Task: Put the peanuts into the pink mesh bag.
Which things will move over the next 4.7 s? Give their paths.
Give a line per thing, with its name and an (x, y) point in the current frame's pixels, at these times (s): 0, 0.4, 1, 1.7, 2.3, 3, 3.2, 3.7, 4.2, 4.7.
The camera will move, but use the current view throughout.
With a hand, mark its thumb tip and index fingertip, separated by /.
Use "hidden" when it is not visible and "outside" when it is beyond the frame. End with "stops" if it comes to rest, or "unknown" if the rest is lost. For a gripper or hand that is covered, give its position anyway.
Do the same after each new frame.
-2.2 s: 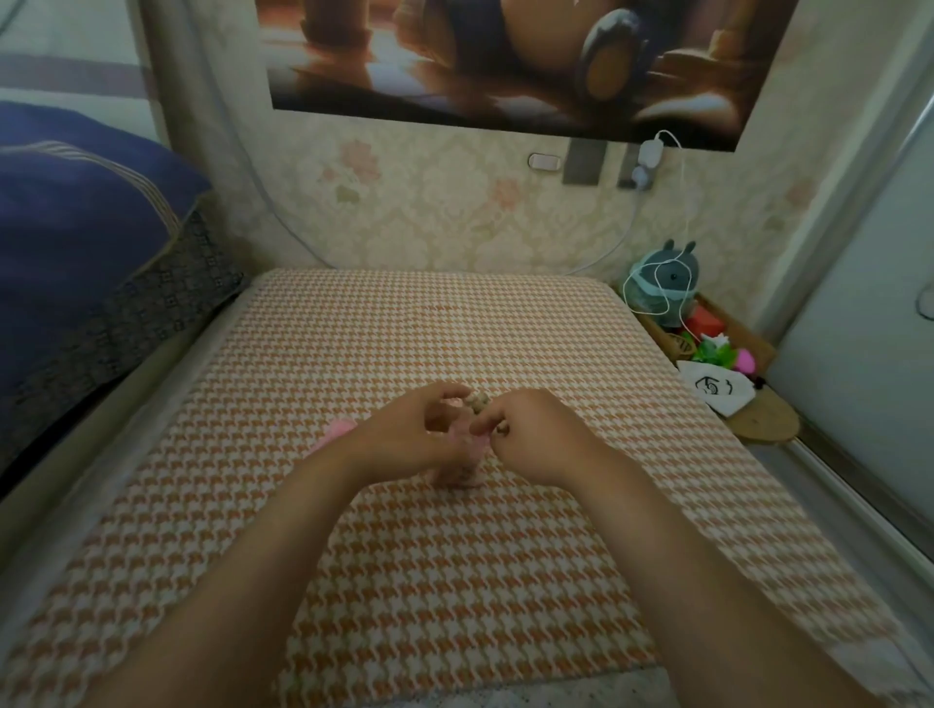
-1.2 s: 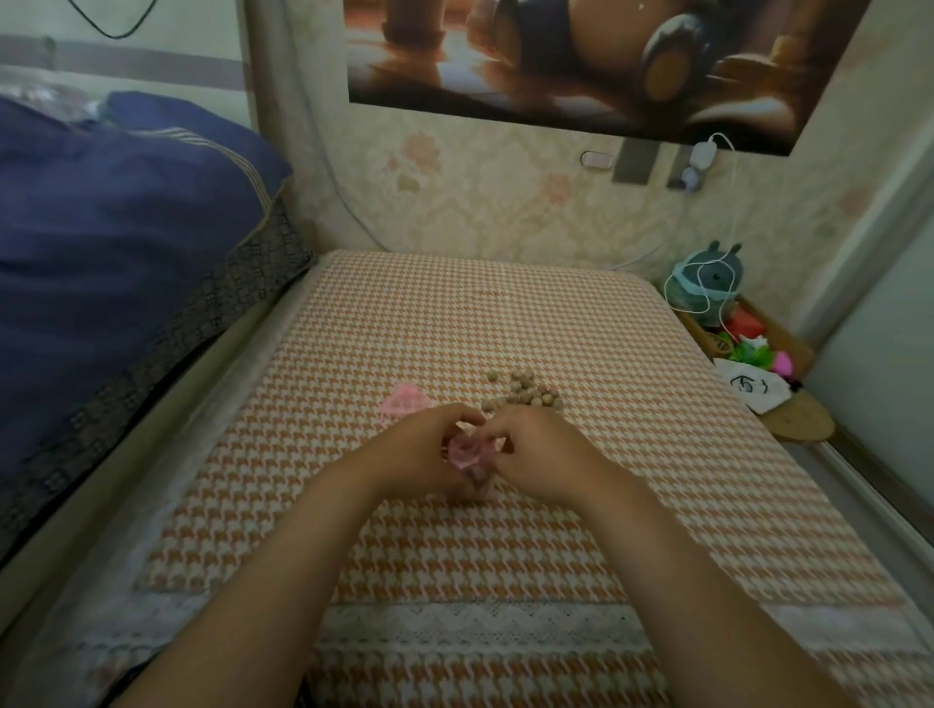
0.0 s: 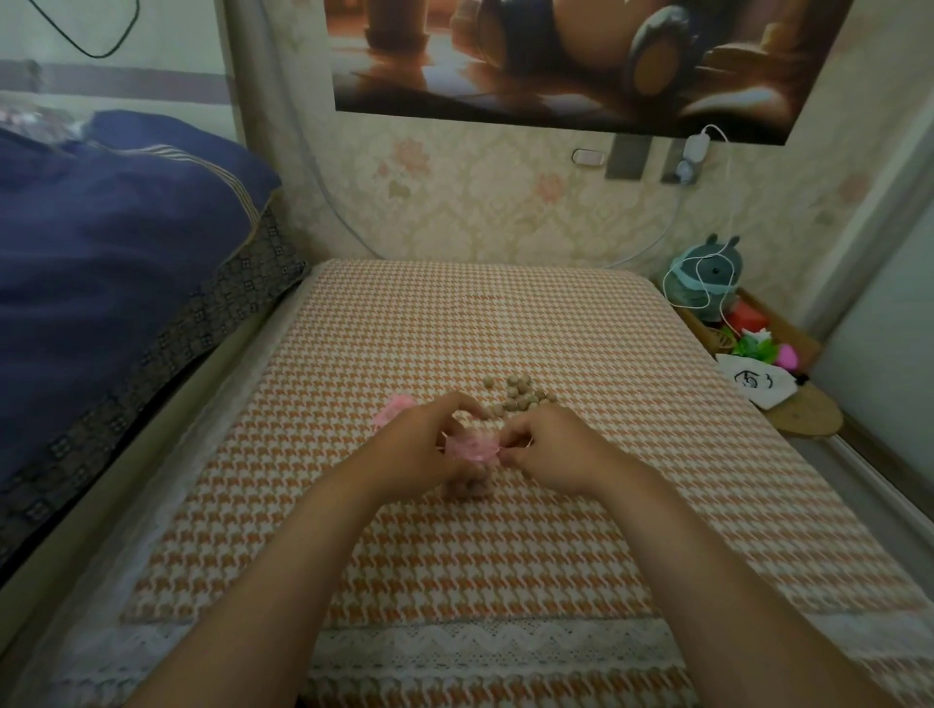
pink mesh drawstring bag: (471, 464) (469, 466) (467, 464) (468, 470) (467, 463) (468, 462) (464, 456) (466, 459) (460, 474) (465, 487)
left hand: (486, 470)/(486, 422) (476, 428)/(476, 436) (459, 426)/(475, 424) (477, 440)/(483, 414) (470, 464)/(469, 427) (407, 421)/(404, 442) (398, 420)/(400, 435) (389, 429)/(388, 445) (439, 397)/(458, 418) (475, 432)/(491, 446)
right hand: (500, 449)/(489, 450) (498, 406)/(484, 390) (468, 390)/(467, 382) (473, 450)/(465, 445) (482, 453)/(477, 439) (519, 441)/(515, 436) (523, 439)/(518, 440) (533, 453)/(532, 455) (528, 434)/(516, 438) (474, 421)/(475, 416)

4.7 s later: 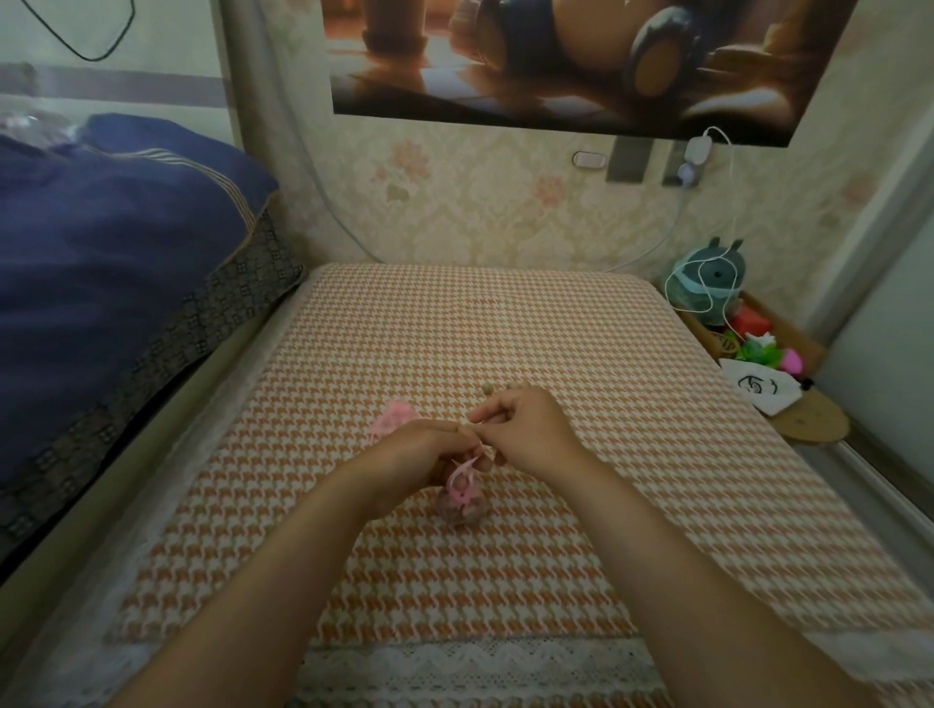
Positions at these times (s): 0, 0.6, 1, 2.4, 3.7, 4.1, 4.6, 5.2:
pink mesh drawstring bag: (463, 499) (461, 499) (462, 499) (475, 502) (470, 485) (475, 480) (475, 480) (501, 469)
left hand: (473, 442)/(489, 457) (461, 434)/(470, 446) (440, 420)/(463, 447) (462, 523)/(456, 494) (472, 443)/(474, 455) (478, 447)/(482, 439) (486, 442)/(473, 406) (489, 451)/(496, 442)
right hand: (472, 431)/(473, 426) (446, 445)/(461, 451) (445, 438)/(463, 452) (471, 472)/(473, 476) (486, 453)/(483, 463) (487, 447)/(480, 449) (480, 446)/(474, 443) (495, 451)/(490, 448)

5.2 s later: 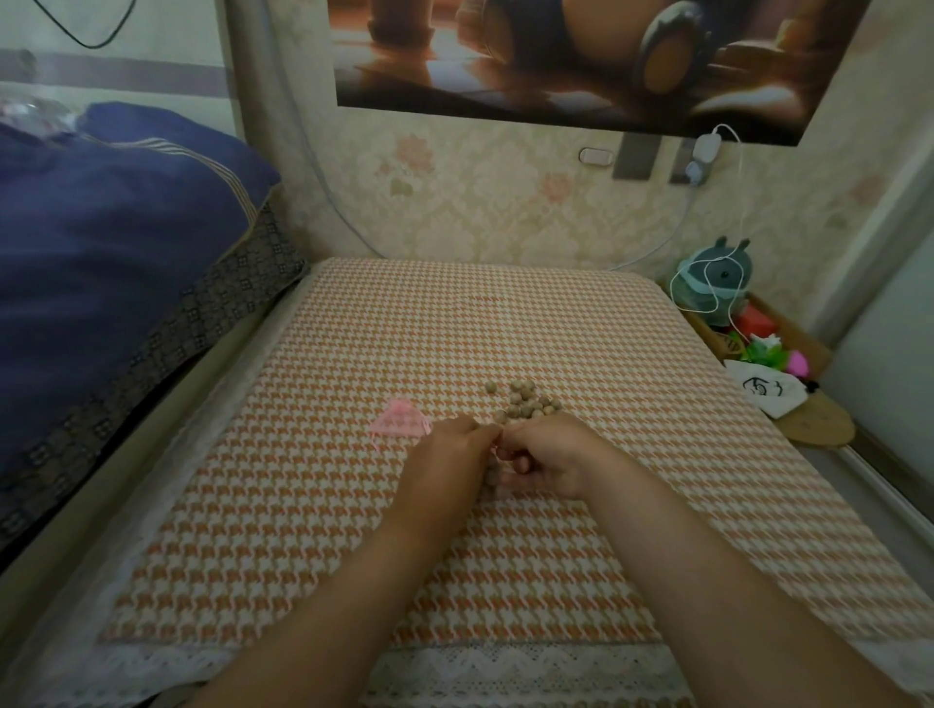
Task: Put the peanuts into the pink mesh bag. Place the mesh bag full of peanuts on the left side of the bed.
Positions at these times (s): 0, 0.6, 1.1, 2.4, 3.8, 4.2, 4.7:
pink mesh drawstring bag: (505, 470) (501, 475) (503, 481) (498, 477) hidden hidden (310, 462)
pink mesh drawstring bag: (398, 419) (398, 419) (398, 419) (398, 419) (395, 417) (398, 416) (478, 431)
left hand: (494, 452)/(500, 442) (483, 440)/(485, 448) (485, 448)/(482, 446) (499, 465)/(472, 462) (382, 412)/(372, 403) (383, 412)/(385, 395) (456, 416)/(450, 395)
right hand: (499, 451)/(494, 448) (492, 437)/(491, 449) (495, 442)/(494, 462) (509, 441)/(500, 450) (407, 426)/(401, 400) (420, 419)/(414, 398) (481, 419)/(483, 405)

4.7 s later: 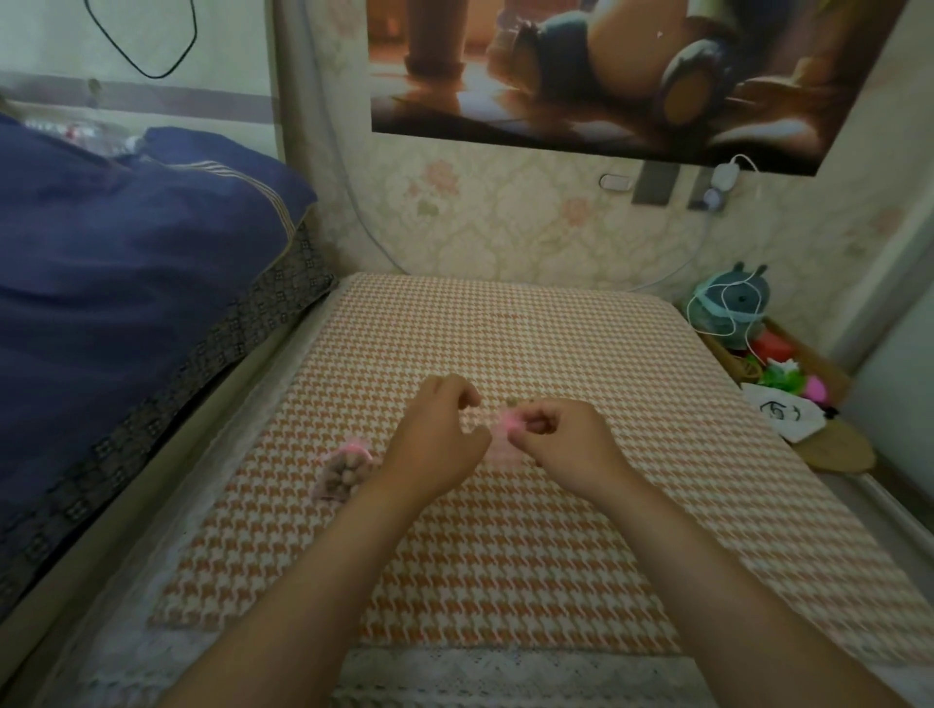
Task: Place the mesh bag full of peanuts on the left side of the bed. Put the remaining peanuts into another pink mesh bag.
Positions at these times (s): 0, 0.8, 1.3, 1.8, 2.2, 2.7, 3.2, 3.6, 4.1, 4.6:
pink mesh drawstring bag: (505, 442) (514, 448) (500, 456) (495, 490) (518, 503) (489, 512) (510, 552) stops
pile of peanuts: (543, 413) (543, 413) (543, 413) (543, 413) (543, 413) (543, 413) (543, 413) (543, 413) (542, 412) (522, 437)
left hand: (484, 427)/(479, 407) (497, 433)/(500, 428) (479, 430)/(493, 418) (478, 439)/(504, 449) (486, 447)/(510, 470) (485, 471)/(467, 477) (504, 509)/(492, 520) (518, 445)/(510, 411) (544, 431)/(526, 381) (515, 451)/(518, 413)
right hand: (508, 431)/(509, 418) (511, 428)/(517, 453) (508, 440)/(508, 432) (503, 473)/(505, 478) (511, 469)/(508, 474) (506, 485)/(513, 492) (537, 510)/(527, 518) (571, 441)/(558, 421) (537, 429)/(558, 384) (534, 455)/(511, 426)

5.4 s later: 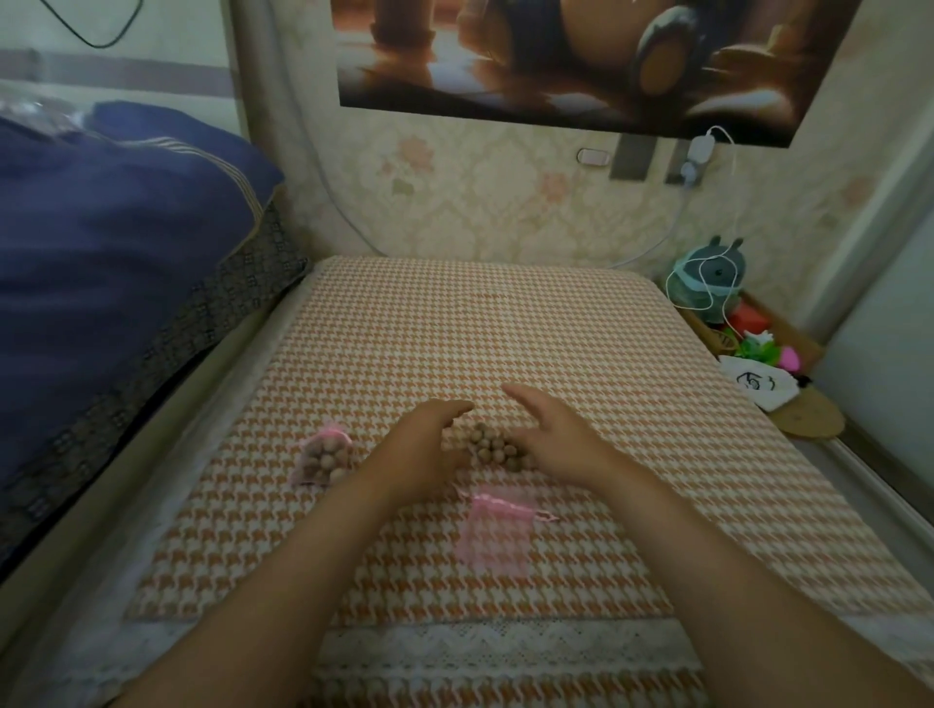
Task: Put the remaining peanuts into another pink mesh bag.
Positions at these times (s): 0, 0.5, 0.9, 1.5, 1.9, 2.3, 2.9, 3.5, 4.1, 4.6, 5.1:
pink mesh drawstring bag: (496, 531) (492, 538) (467, 494) (440, 474) (417, 444) (419, 437) (442, 445) (444, 441) (444, 443) (444, 445) (460, 449)
left hand: (470, 451)/(471, 398) (468, 498)/(472, 498) (474, 467)/(487, 441) (431, 429)/(439, 434) (405, 390)/(387, 433) (413, 414)/(412, 418) (436, 412)/(447, 408) (436, 406)/(444, 402) (435, 414)/(451, 400) (438, 419)/(456, 407) (455, 408)/(465, 413)
right hand: (510, 427)/(502, 382) (498, 497)/(496, 493) (472, 475)/(489, 475) (432, 444)/(437, 440) (466, 445)/(447, 428) (465, 397)/(459, 386) (448, 408)/(439, 405) (481, 447)/(491, 450) (464, 395)/(458, 378) (444, 407)/(439, 409) (470, 413)/(462, 414)

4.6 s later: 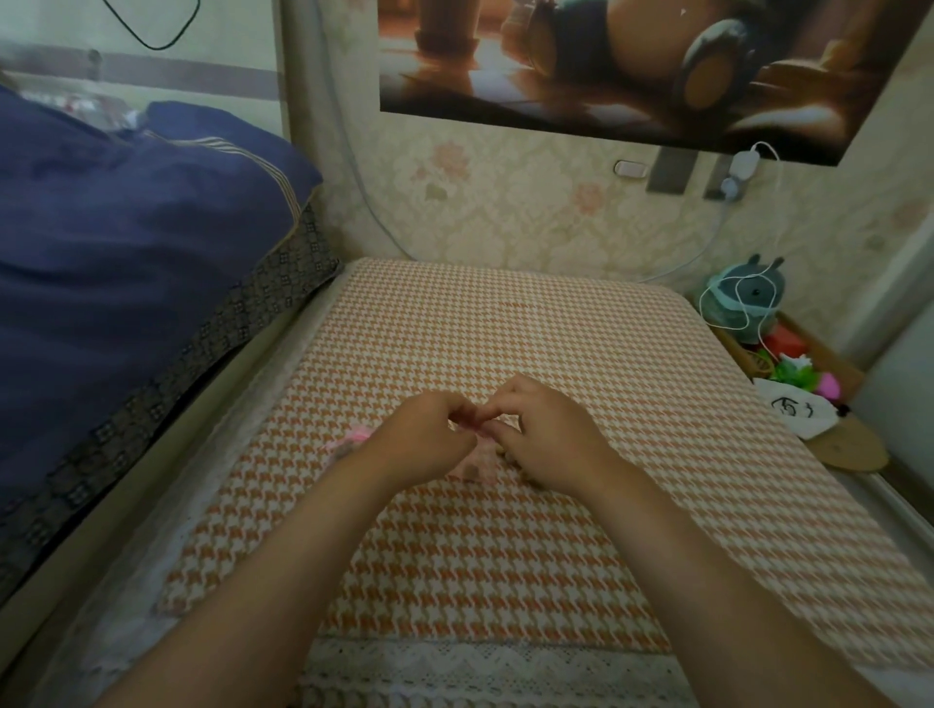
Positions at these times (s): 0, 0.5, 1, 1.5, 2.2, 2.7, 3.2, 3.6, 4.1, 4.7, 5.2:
pink mesh drawstring bag: (474, 457) (491, 462) (489, 465) (487, 464) (511, 465) (537, 476) stops
left hand: (469, 430)/(488, 419) (487, 419)/(496, 425) (480, 432)/(491, 429) (483, 430)/(496, 420) (509, 420)/(526, 425) (500, 436)/(516, 433) (528, 413)/(524, 405) (553, 445)/(556, 438) (515, 434)/(525, 430) (506, 446)/(515, 445) (563, 437)/(557, 430)
right hand: (477, 418)/(470, 419) (502, 426)/(494, 427) (525, 463)/(534, 469) (501, 409)/(499, 399) (527, 423)/(554, 459) (545, 439)/(562, 468) (560, 437)/(547, 453) (560, 442)/(544, 456) (565, 441)/(546, 455) (557, 442)/(541, 459) (569, 444)/(556, 463)

